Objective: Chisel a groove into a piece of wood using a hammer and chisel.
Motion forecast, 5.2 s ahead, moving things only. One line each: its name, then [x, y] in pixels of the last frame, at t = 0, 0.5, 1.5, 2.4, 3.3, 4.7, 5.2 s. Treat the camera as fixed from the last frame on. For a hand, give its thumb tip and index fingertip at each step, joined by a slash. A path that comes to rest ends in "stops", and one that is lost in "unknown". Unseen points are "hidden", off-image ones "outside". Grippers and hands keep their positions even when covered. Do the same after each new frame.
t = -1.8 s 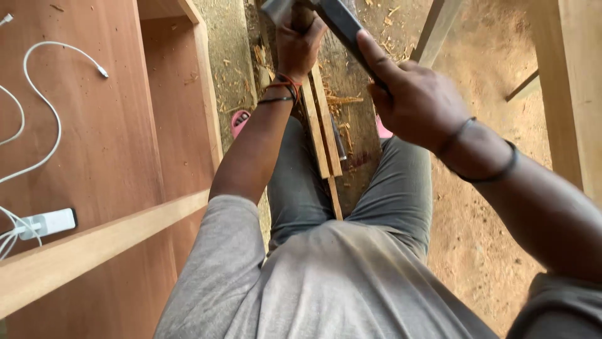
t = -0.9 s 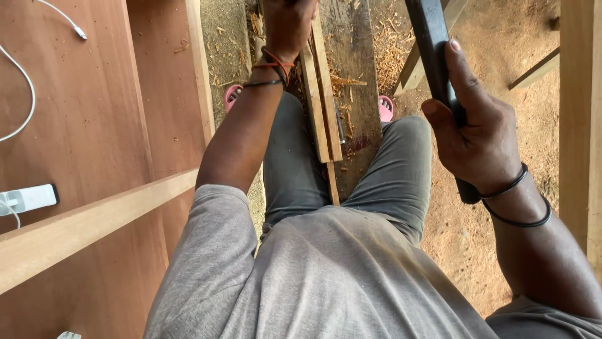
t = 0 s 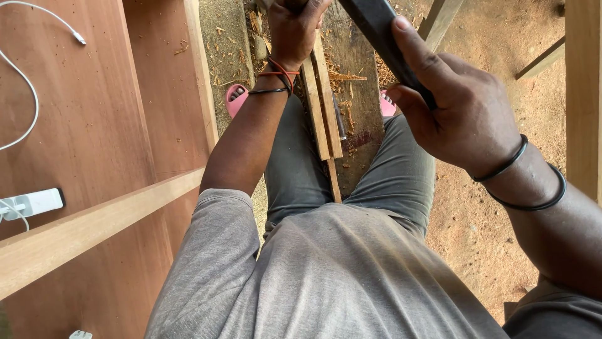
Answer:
claw hammer with black handle: [378, 33] [360, 25] [401, 7] [343, 13] [418, 165] outside [396, 65]
wide chisel with worn wooden handle: [295, 5] [298, 7] outside [300, 8] outside outside [305, 22]
left hand: outside/[324, 13] outside/[325, 17] outside/[322, 11] [326, 4]/[323, 19] outside/[314, 12] outside/[321, 6] [329, 8]/[329, 8]
right hand: [391, 95]/[403, 27] [383, 85]/[386, 22] [405, 55]/outside [376, 89]/[380, 25] [408, 193]/[418, 195] outside [412, 125]/[427, 119]

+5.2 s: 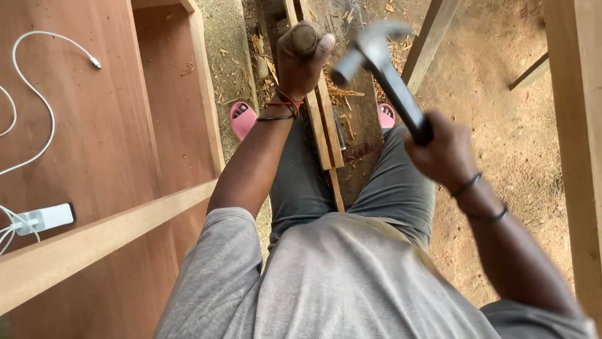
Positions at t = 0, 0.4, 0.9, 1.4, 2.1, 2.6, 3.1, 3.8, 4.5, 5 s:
claw hammer with black handle: [389, 80] [412, 183] [405, 170] [395, 59] [354, 45] [356, 41] [368, 39] [418, 187] [420, 150] [372, 54]
wide chisel with worn wooden handle: [302, 43] [299, 42] [294, 40] [293, 41] [299, 37] [301, 32] [303, 36] hidden hidden [297, 32]
left hand: [323, 31]/[324, 30] [324, 19]/[324, 29] [321, 28]/[315, 50] [321, 29]/[315, 48] [321, 32]/[319, 46] [328, 32]/[322, 47] [329, 38]/[324, 47] [314, 22]/[314, 39] [313, 24]/[315, 42] [319, 20]/[322, 38]
right hand: [408, 136]/[422, 129] [404, 210]/[418, 210] [399, 198]/[414, 197] [407, 114]/[439, 101] [404, 84]/[419, 68] [412, 63]/[423, 62] [410, 51]/[411, 57] [421, 215]/[438, 217] [425, 180]/[437, 193] [384, 90]/[404, 53]

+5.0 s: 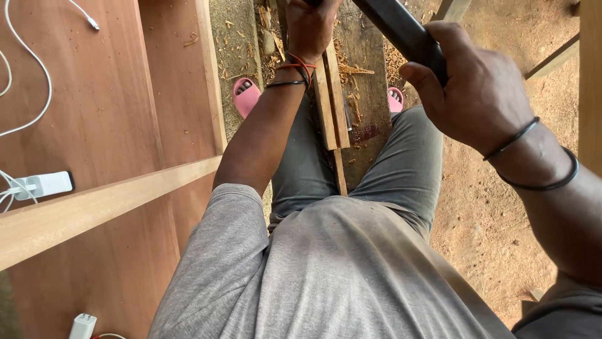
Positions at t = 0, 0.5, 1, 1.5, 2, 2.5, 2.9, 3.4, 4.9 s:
claw hammer with black handle: [397, 28] [399, 26] [391, 29] [460, 51] [446, 53] [372, 46] [373, 44] [377, 41] [425, 61]
wide chisel with worn wooden handle: [311, 3] [315, 1] [309, 7] [302, 3] [310, 16] [312, 29] [314, 25] [316, 23] [308, 26]
left hand: outside/[339, 12] outside/[340, 5] outside/[336, 7] outside/[317, 17] [340, 14]/[332, 30] [337, 22]/[334, 35] [340, 26]/[339, 32] [340, 22]/[340, 35] [332, 15]/[326, 37]
right hand: [406, 70]/[433, 29] [411, 72]/[434, 34] [415, 88]/[432, 58] [459, 104]/[479, 75] [451, 107]/[473, 76] [406, 108]/[423, 67] [407, 111]/[426, 70] [405, 104]/[429, 66] [434, 116]/[457, 86]

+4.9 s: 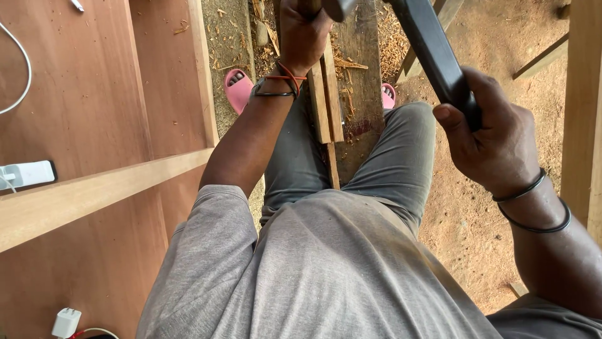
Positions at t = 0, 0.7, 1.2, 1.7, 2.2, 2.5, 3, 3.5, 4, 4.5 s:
claw hammer with black handle: [431, 49] [382, 35] [390, 26] [440, 44] [443, 44] [519, 25] [406, 37] [429, 50] [396, 44] [416, 45]
wide chisel with worn wooden handle: [309, 8] [314, 8] [319, 1] outside outside outside [318, 6] [320, 13] [324, 18] [326, 11]
left hand: outside/[327, 22] [340, 1]/[341, 13] [343, 1]/[343, 12] outside/[330, 2] unknown
right hand: [438, 107]/[463, 77] [410, 83]/[433, 39] [412, 88]/[433, 45] [441, 101]/[467, 71] [439, 91]/[470, 48] [480, 56]/outside [417, 95]/[432, 62] [430, 97]/[452, 65] [416, 106]/[438, 64] [432, 108]/[458, 62]

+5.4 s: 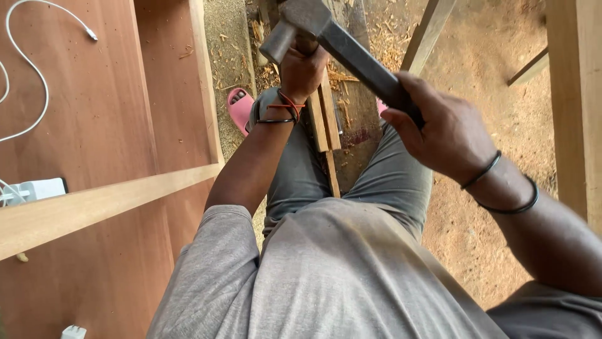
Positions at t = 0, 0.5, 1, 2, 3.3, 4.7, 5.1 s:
claw hammer with black handle: [353, 57] [410, 68] [414, 84] [388, 66] [403, 179] [401, 179] [409, 175]
wide chisel with worn wooden handle: [306, 42] [308, 44] [310, 46] [315, 42] [397, 26] [337, 23] [337, 23]
narrow chisel with metal-ringed dark handle: [339, 121] [339, 121] [339, 121] [339, 121] [339, 121] [345, 112] [333, 100]
left hand: [329, 42]/[326, 54] [333, 30]/[329, 41] [333, 33]/[327, 50] [335, 47]/[335, 52] [389, 15]/[401, 12] [339, 111]/[339, 106] [329, 117]/[332, 109]
right hand: [386, 118]/[397, 77] [405, 102]/[423, 66] [411, 121]/[434, 85] [402, 119]/[421, 71] [404, 210]/[417, 200] [407, 206]/[412, 199] [408, 205]/[414, 196]

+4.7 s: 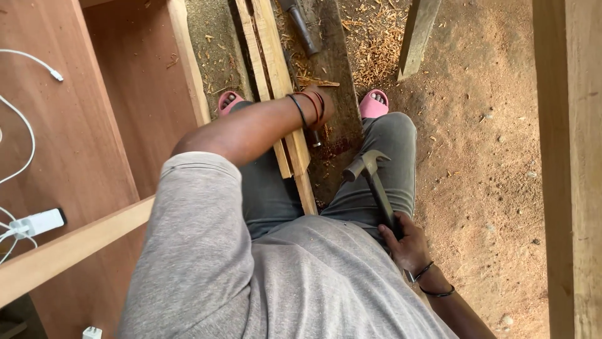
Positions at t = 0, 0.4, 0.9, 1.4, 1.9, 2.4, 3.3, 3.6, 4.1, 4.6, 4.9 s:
claw hammer with black handle: [379, 196] [385, 194] [394, 190] [392, 193] [393, 193] [379, 217] [339, 261] [342, 255] [334, 229] [343, 247] [339, 244]
narrow chisel with metal-ringed dark handle: [312, 132] [304, 115] [313, 120] [285, 196] [266, 215] [243, 230] [255, 224] [254, 220] [250, 211] [248, 207] [247, 204]
left hand: [317, 122]/[320, 114] [311, 125]/[317, 114] [329, 147]/[330, 139] [304, 198]/[309, 194] [309, 218]/[307, 210] [313, 213]/[293, 207] [310, 203]/[293, 204] [309, 197]/[292, 200] [307, 186]/[290, 191] [308, 176]/[291, 180] [306, 172]/[290, 176]
right hand: [382, 227]/[390, 217] [382, 226]/[391, 215] [386, 224]/[395, 214] [385, 224]/[395, 216] [382, 225]/[391, 219] [377, 231]/[380, 224] [338, 230]/[358, 239] [340, 229]/[360, 237] [343, 224]/[353, 221] [344, 211]/[359, 222] [342, 210]/[356, 220]

